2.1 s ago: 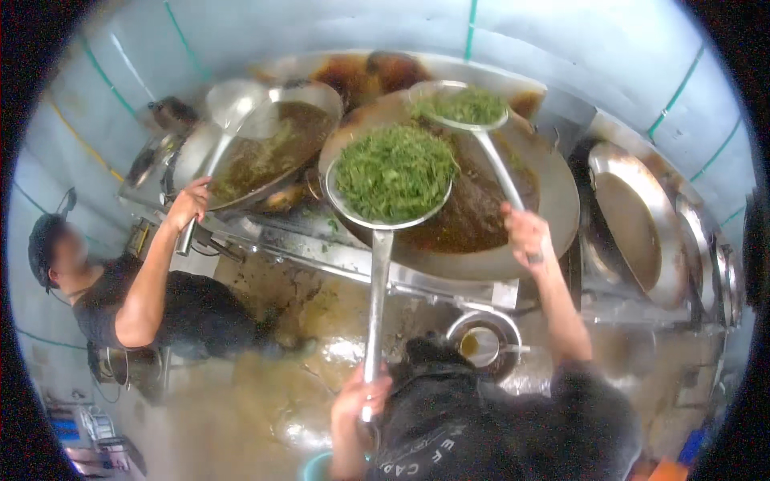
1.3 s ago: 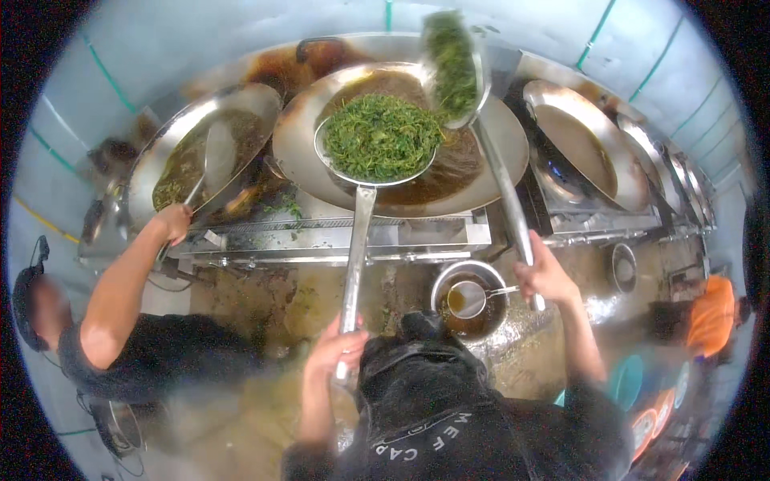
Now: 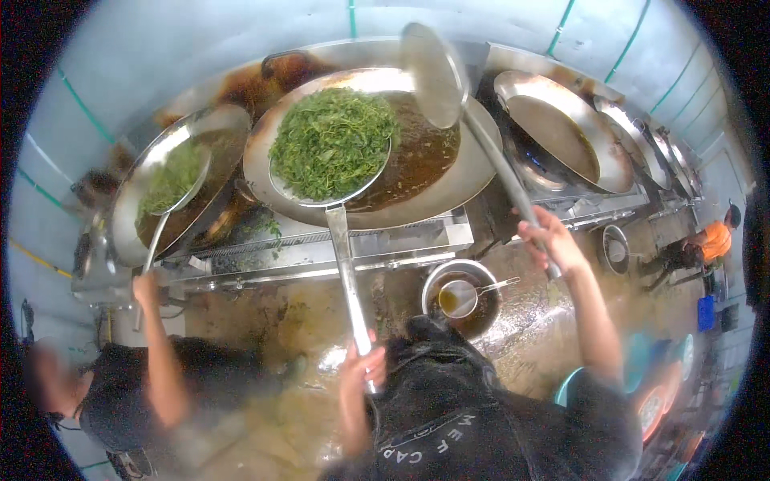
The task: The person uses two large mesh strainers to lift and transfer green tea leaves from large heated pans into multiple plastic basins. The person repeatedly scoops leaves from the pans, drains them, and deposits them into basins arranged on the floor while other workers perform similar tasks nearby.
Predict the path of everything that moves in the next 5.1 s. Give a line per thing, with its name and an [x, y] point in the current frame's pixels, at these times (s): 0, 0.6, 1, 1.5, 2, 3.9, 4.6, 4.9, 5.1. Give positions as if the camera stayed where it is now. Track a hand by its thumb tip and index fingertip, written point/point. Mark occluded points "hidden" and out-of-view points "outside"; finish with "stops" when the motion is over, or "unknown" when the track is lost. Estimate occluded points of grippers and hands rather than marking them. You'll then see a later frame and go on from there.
long-handled metal mesh strainer: [334, 201] [318, 211] [320, 210] [323, 206] [329, 200] [318, 227] [323, 222] [326, 215] [325, 214]
long-handled metal mesh strainer: [457, 103] [429, 155] [393, 114] [391, 82] [417, 59] [389, 96] [398, 60] [384, 104] [367, 175]
heap of green tea leaves: [332, 142] [310, 153] [313, 153] [315, 152] [331, 148] [325, 161] [329, 160] [331, 156] [322, 184]
left hand: [382, 349]/[372, 338] [394, 350]/[382, 342] [397, 350]/[384, 339] [397, 350]/[384, 340] [370, 353]/[358, 339] [361, 379]/[352, 368] [362, 379]/[353, 363] [358, 372]/[349, 358] [359, 368]/[349, 355]
right hand: [522, 229]/[518, 216] [492, 196]/[486, 201] [432, 143]/[427, 149] [449, 144]/[443, 141] [480, 213]/[475, 195] [421, 125]/[412, 127] [462, 157]/[450, 158] [466, 245]/[469, 226] [453, 291]/[456, 267]

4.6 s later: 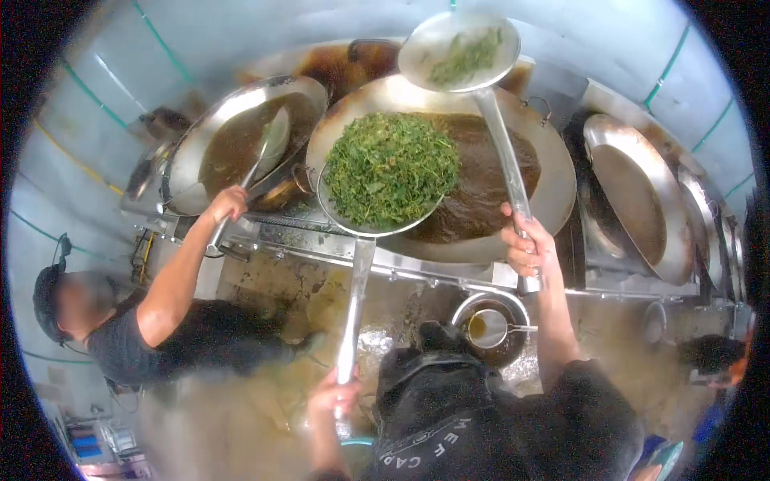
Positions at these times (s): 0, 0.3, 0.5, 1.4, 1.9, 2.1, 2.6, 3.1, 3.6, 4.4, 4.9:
long-handled metal mesh strainer: [368, 231] [371, 227] [370, 227] [368, 225] [362, 232] [361, 233] [363, 230] [368, 226] [366, 233] [379, 227] [408, 263]
long-handled metal mesh strainer: [479, 87] [454, 133] [422, 200] [479, 233] [455, 159] [454, 122] [469, 91] [433, 197] [446, 227] [477, 261] [482, 287]
heap of green tea leaves: [390, 170] [391, 168] [374, 196] [386, 165] [385, 167] [383, 168] [384, 167] [369, 190] [388, 182] [421, 186] [449, 231]
left hand: [357, 390]/[354, 373] [355, 383]/[352, 367] [357, 380]/[353, 364] [365, 378]/[359, 364] [359, 385]/[352, 372] [359, 386]/[354, 374] [356, 386]/[352, 372] [350, 379]/[348, 364] [344, 371]/[344, 355] [324, 310]/[336, 314] [320, 343]/[331, 340]
right hand: [522, 216]/[509, 212] [495, 307]/[506, 288] [470, 342]/[482, 319] [534, 317]/[514, 318] [486, 182]/[468, 183] [485, 150]/[472, 152] [518, 194]/[506, 187] [482, 338]/[491, 307] [473, 367]/[464, 341] [457, 353]/[449, 346] [415, 335]/[417, 341]

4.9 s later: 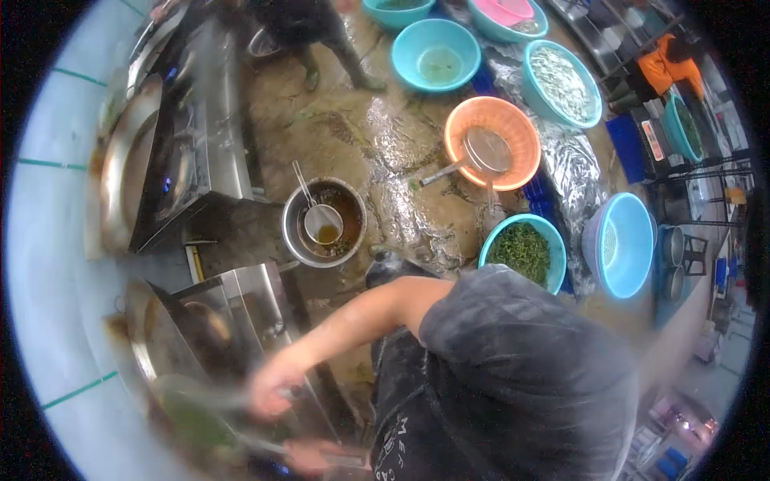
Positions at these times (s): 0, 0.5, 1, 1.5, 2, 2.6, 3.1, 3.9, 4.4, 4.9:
long-handled metal mesh strainer: [229, 435] [238, 439] [240, 439] [249, 443] [245, 441] [233, 430] [225, 418] [216, 417] [423, 316] [529, 241]
long-handled metal mesh strainer: [205, 394] [212, 409] [211, 412] [207, 422] [207, 426] [190, 385] [185, 382] [161, 359] [307, 329] [480, 290]
heap of green tea leaves: [196, 424] [203, 422] [206, 422] [218, 423] [211, 414] [209, 427] [207, 428] [186, 418] [356, 395] [506, 291]
left hand: [318, 461]/[314, 453] [295, 448]/[290, 445] [299, 449]/[296, 449] [312, 436]/[304, 431] [307, 418]/[298, 417] [244, 379]/[243, 378] [231, 360]/[237, 363] [277, 314]/[272, 322] [440, 168]/[436, 188] [491, 148]/[492, 160]
right hand: [267, 413]/[271, 407] [280, 421]/[286, 414] [281, 420]/[284, 412] [288, 407]/[283, 408] [277, 374]/[270, 383] [191, 294]/[198, 301] [188, 289]/[194, 299] [204, 194]/[201, 217] [267, 130]/[277, 155] [374, 229]/[387, 234]

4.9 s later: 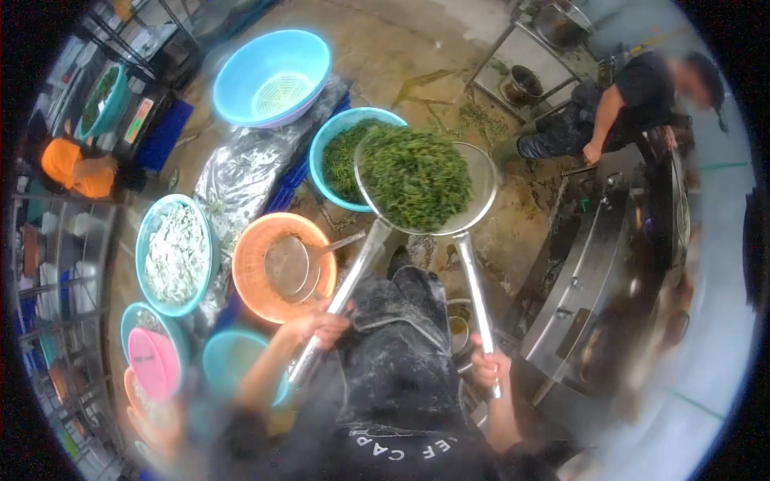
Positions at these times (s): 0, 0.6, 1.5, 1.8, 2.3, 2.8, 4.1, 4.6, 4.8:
long-handled metal mesh strainer: [389, 216] [349, 176] [330, 161] [326, 155] [349, 157] [339, 166] [346, 148] [295, 240] [293, 285]
long-handled metal mesh strainer: [461, 226] [400, 152] [400, 136] [416, 130] [389, 134] [384, 145] [362, 130] [316, 201] [301, 245]
heap of green tea leaves: [415, 176] [366, 164] stops
left hand: [346, 325]/[348, 309] [356, 204]/[353, 205] [330, 214]/[328, 215] [303, 215]/[301, 214] [344, 217]/[342, 214] [356, 215]/[356, 221] [377, 199]/[371, 202] [340, 272]/[340, 268] [335, 307]/[339, 307]
right hand: [488, 354]/[481, 340] [421, 176]/[430, 178] [428, 188]/[430, 186] [465, 181]/[469, 185] [420, 168]/[427, 178] [406, 174]/[409, 177] [417, 155]/[413, 158] [381, 194]/[374, 202] [360, 230]/[351, 243]

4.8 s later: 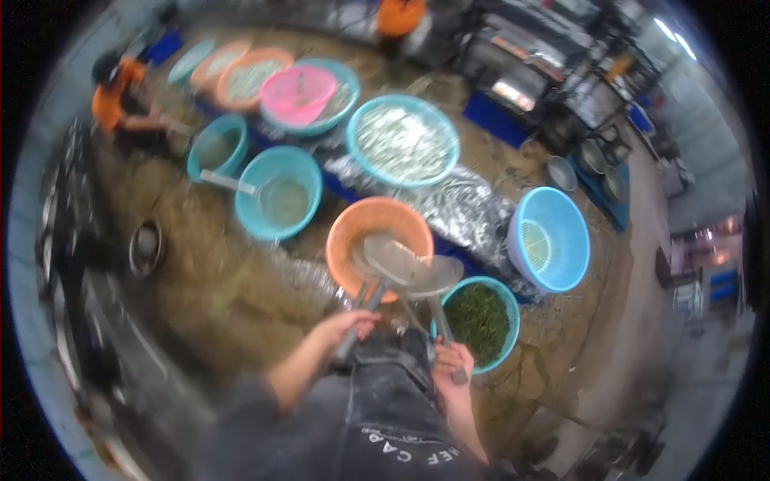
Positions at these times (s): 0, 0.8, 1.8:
long-handled metal mesh strainer: [387, 274] [355, 274] [378, 267]
long-handled metal mesh strainer: [431, 289] [380, 272] [384, 273]
left hand: [375, 317]/[374, 320] [338, 318]/[339, 321] [324, 319]/[325, 321]
right hand: [454, 345]/[446, 340] [379, 304]/[380, 308] [411, 376]/[408, 375]

